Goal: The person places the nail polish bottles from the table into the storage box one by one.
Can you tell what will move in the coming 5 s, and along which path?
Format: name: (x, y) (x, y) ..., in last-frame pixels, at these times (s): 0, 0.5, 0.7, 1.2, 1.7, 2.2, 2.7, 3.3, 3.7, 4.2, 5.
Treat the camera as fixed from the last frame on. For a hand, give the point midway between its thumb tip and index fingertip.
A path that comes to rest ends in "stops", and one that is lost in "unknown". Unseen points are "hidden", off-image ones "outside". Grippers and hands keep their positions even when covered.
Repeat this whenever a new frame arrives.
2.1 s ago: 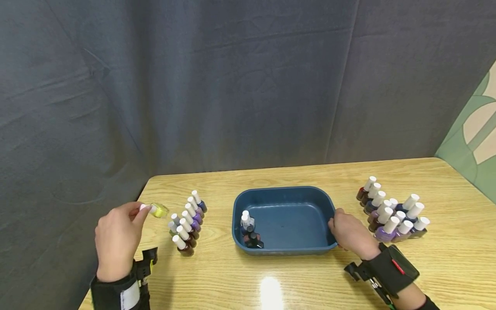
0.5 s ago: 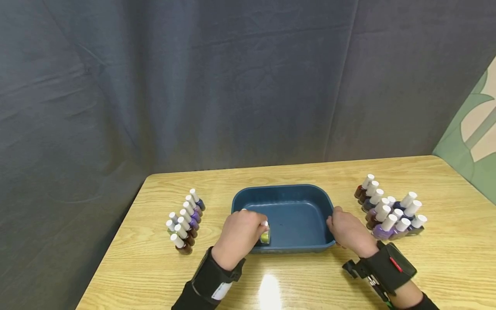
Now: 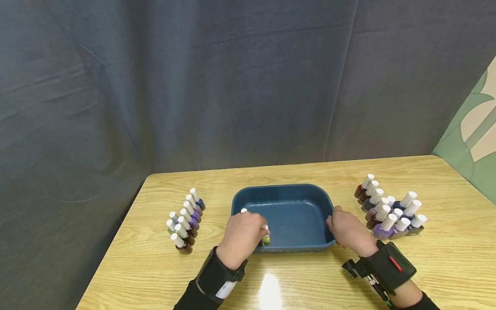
green nail polish bottle: (173, 228) (173, 228) (173, 228) (173, 228) (173, 228) (173, 228) (172, 227) (171, 227) (156, 221) (181, 205) (266, 214)
left hand: (270, 236) (273, 237) (272, 237) (227, 205) (163, 220) (173, 228) (176, 227) (175, 228) (158, 217) (181, 204) (270, 213)

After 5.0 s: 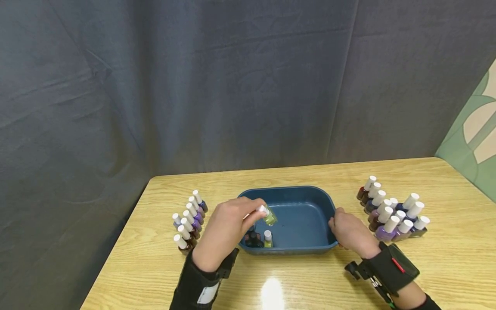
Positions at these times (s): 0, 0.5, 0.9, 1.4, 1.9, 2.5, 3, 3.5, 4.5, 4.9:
green nail polish bottle: (268, 215) (280, 233) (278, 237) stops
lavender-blue nail polish bottle: (178, 222) (178, 222) (178, 222) (178, 222) (178, 222) (178, 222) (178, 222) (178, 222) (168, 220) (159, 206)
left hand: (272, 214) (283, 232) (284, 236) (285, 235) (283, 241) (238, 207) (173, 209) (183, 217) (169, 213) (159, 200)

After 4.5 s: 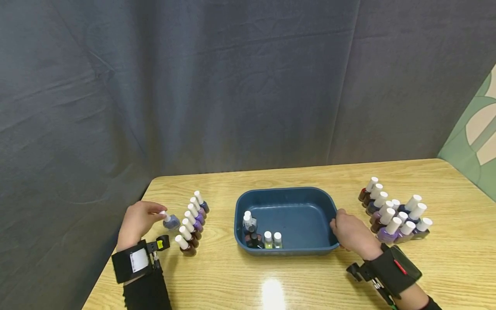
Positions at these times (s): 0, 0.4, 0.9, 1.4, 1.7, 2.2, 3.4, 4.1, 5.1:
lavender-blue nail polish bottle: (170, 220) (161, 207) (230, 202) (265, 214) (286, 223) (288, 234) (288, 241) stops
left hand: (170, 214) (160, 201) (230, 194) (273, 207) (294, 216) (297, 230) (295, 237) (277, 221) (181, 238)

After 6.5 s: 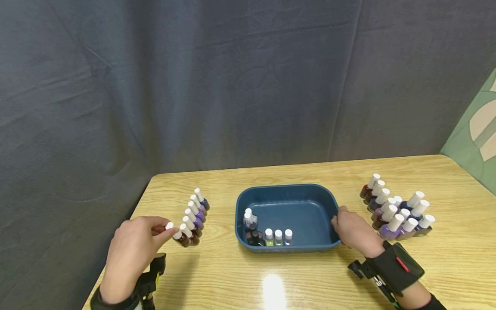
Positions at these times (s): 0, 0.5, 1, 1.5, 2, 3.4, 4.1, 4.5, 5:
dark red nail polish bottle: (178, 235) (203, 211) (256, 202) (266, 213) (266, 218) (263, 224) stops
left hand: (181, 232) (203, 206) (259, 196) (274, 211) (275, 212) (244, 204) (187, 228) (190, 232) (188, 232)

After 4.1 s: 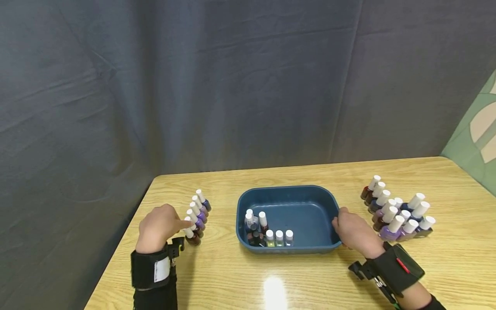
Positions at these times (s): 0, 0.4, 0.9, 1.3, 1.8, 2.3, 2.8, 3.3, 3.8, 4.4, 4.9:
dark brown nail polish bottle: (191, 236) (192, 236) (192, 237) (188, 232) (202, 229) (255, 212) (273, 214) (274, 220) (273, 224) stops
left hand: (189, 228) (192, 233) (189, 232) (182, 232) (201, 227) (257, 208) (282, 209) (281, 218) (278, 216) (278, 218) (224, 193)

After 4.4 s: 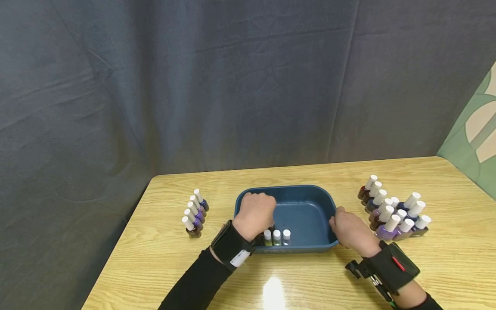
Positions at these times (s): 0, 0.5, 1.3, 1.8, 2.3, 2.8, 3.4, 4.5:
dark maroon nail polish bottle: (191, 228) (191, 228) (191, 228) (191, 228) (190, 227) (188, 227) (189, 223) (267, 203)
left hand: (275, 218) (221, 192) (179, 219) (190, 223) (194, 225) (187, 225) (187, 224) (269, 203)

